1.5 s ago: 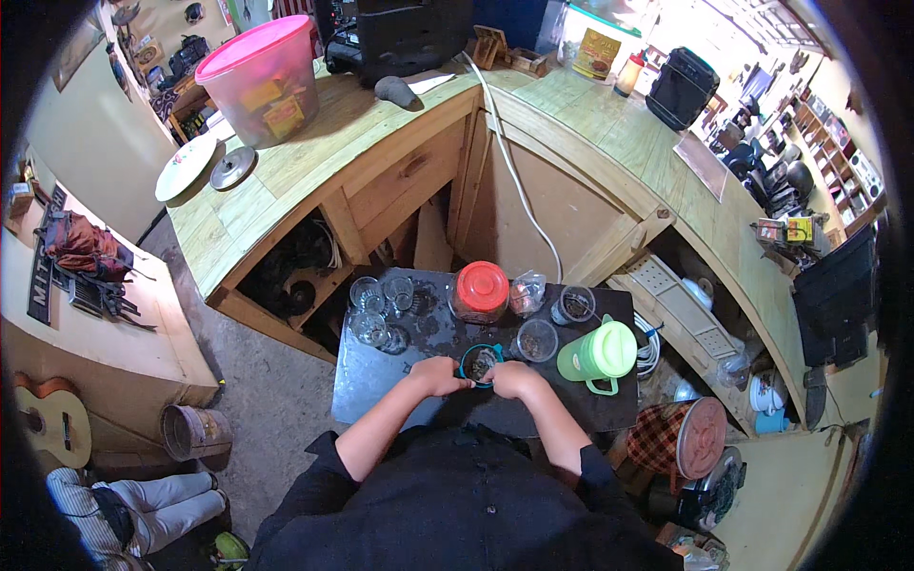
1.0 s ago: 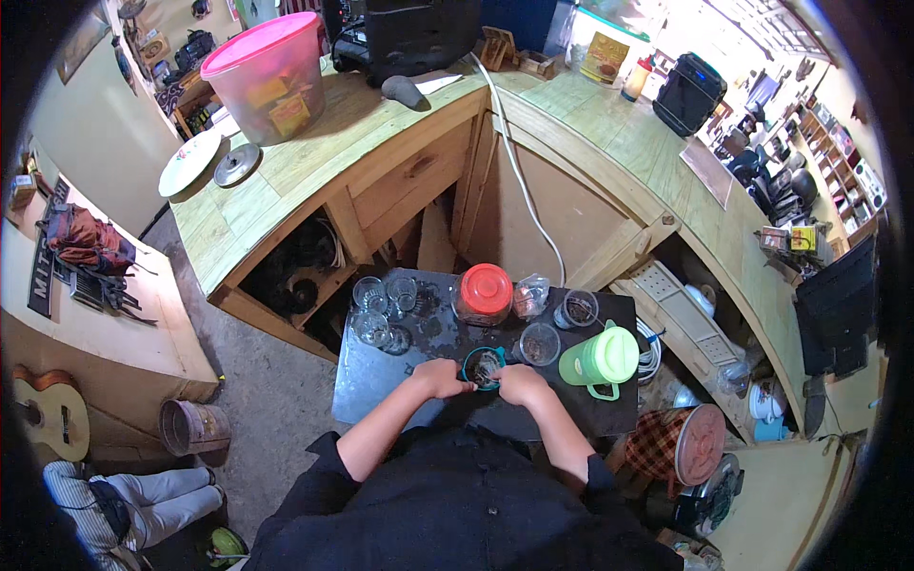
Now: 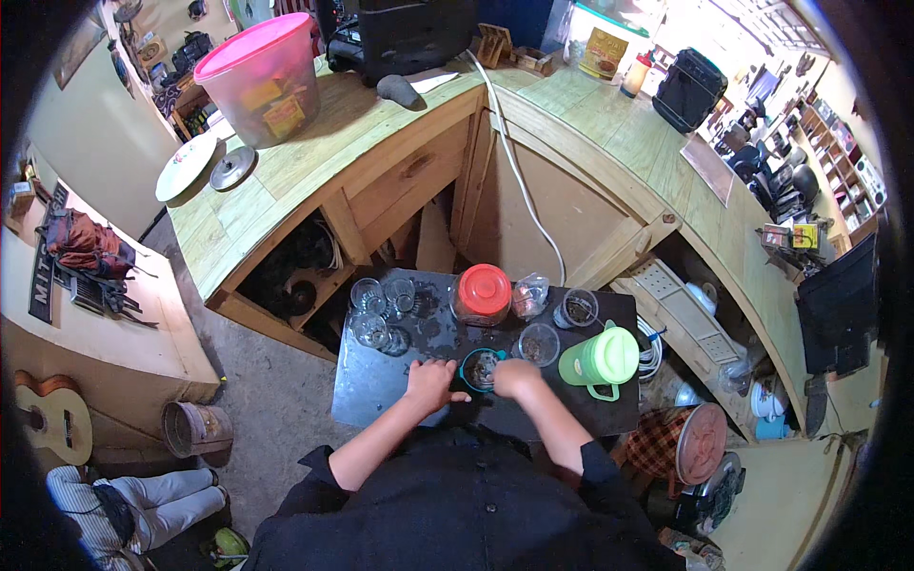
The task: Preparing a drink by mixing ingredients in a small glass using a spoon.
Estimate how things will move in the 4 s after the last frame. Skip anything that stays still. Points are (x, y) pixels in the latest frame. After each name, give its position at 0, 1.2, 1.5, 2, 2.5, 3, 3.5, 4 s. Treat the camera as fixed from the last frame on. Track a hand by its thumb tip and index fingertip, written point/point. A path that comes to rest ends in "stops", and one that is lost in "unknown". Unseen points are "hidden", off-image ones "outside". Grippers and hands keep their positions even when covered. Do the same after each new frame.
left hand: (465, 402)/(452, 367) (463, 381)/(453, 370) stops

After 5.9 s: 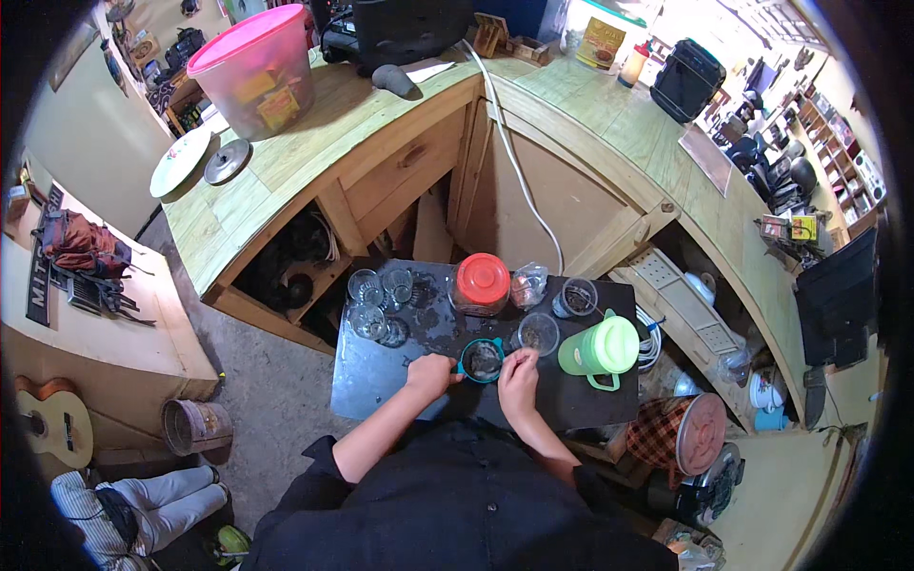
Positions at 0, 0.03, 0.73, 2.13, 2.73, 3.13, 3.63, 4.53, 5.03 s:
right hand: (510, 359)/(518, 360) (511, 361)/(519, 361) (514, 350)/(520, 348) (475, 341)/(478, 339) (486, 368)/(491, 365) (489, 359)/(495, 355) (506, 368)/(511, 367) (516, 353)/(520, 349) (513, 355)/(517, 355)

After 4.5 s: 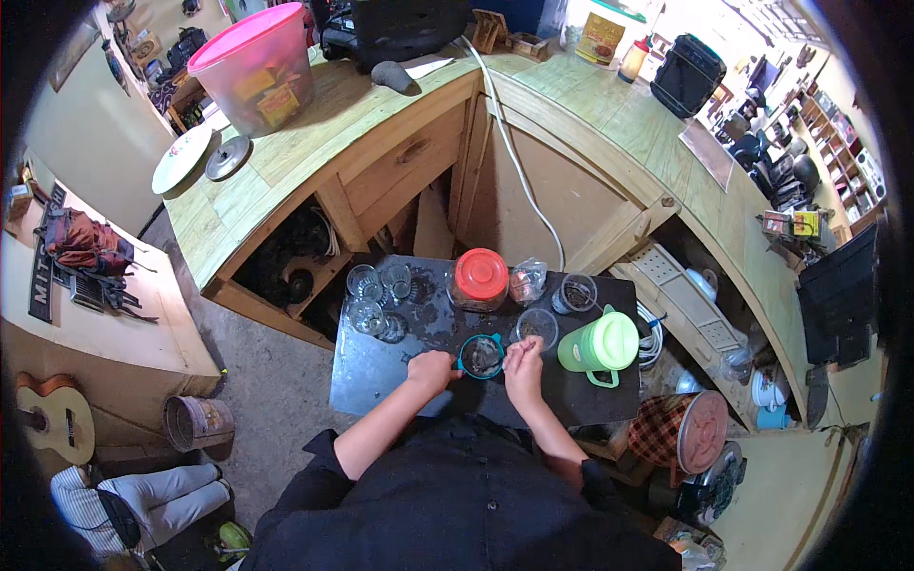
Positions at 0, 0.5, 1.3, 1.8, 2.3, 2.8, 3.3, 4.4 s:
small metal spoon: (503, 360) (501, 360) (499, 353) (493, 357) (496, 366) (494, 364) (481, 358) (498, 366)
right hand: (516, 348)/(520, 343) (512, 350)/(516, 350) (507, 345)/(508, 344) (510, 350)/(514, 351) (507, 363)/(511, 364) (511, 356)/(513, 359) (499, 363)/(498, 363) (505, 365)/(509, 366)

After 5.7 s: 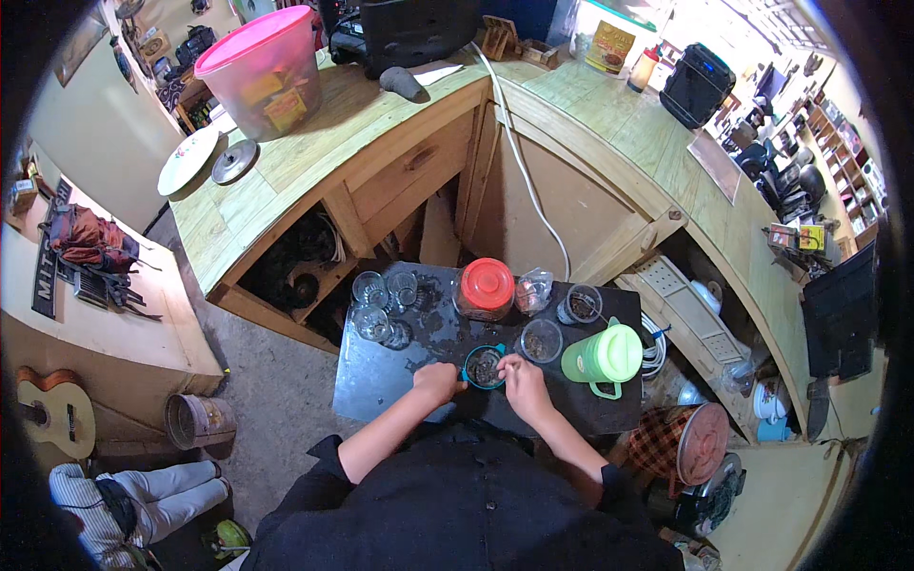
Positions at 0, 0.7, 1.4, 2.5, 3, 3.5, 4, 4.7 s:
right hand: (507, 367)/(503, 369) (503, 378)/(500, 376) (505, 370)/(502, 370) (519, 353)/(516, 348) (516, 352)/(516, 350) (514, 345)/(514, 345) (518, 361)/(523, 360) (516, 372)/(521, 372)

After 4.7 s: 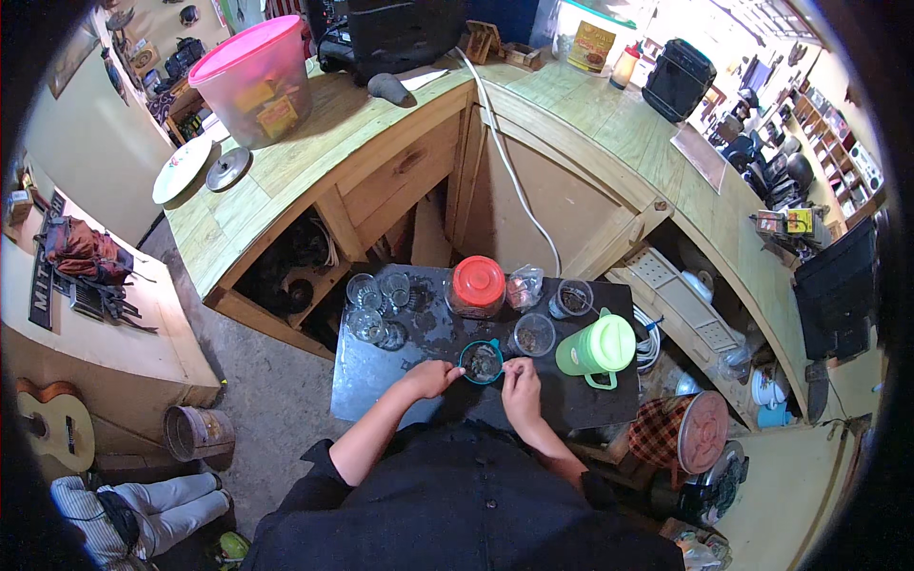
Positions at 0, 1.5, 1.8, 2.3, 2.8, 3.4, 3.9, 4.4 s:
right hand: (511, 366)/(516, 366) (500, 379)/(505, 375) (489, 398)/(489, 395) (505, 367)/(505, 364) (494, 413)/(492, 413) (515, 371)/(518, 372) (512, 353)/(512, 356) (509, 362)/(512, 364)

